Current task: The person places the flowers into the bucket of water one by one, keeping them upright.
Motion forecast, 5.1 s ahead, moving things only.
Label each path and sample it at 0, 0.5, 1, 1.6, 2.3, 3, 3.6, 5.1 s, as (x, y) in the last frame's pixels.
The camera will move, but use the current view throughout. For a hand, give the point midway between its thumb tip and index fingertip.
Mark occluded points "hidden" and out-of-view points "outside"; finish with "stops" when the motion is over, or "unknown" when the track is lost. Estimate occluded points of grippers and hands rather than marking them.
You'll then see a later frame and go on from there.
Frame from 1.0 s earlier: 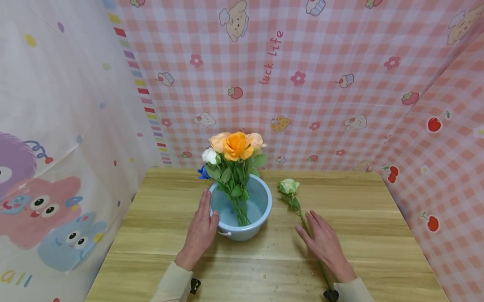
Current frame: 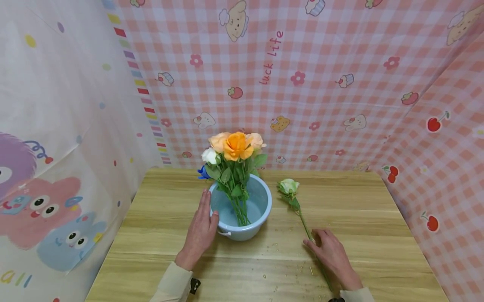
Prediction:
pale green rose with long stem: (296, 206) (296, 206) (297, 204) (298, 200) (302, 193) (308, 186) (307, 179) (292, 156)
right hand: (305, 232) (306, 237) (307, 236) (308, 232) (310, 226) (309, 220) (306, 213) (285, 191)

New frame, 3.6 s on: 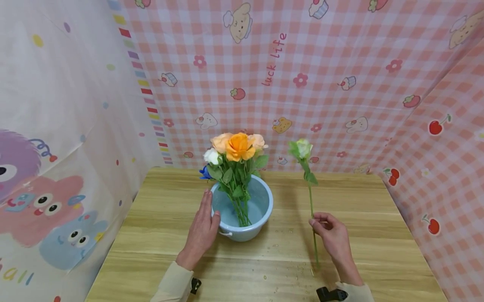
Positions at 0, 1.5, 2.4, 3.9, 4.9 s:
pale green rose with long stem: (309, 180) (295, 157) (279, 141) (249, 168) (242, 174)
right hand: (307, 214) (287, 192) (270, 177) (248, 194) (244, 199)

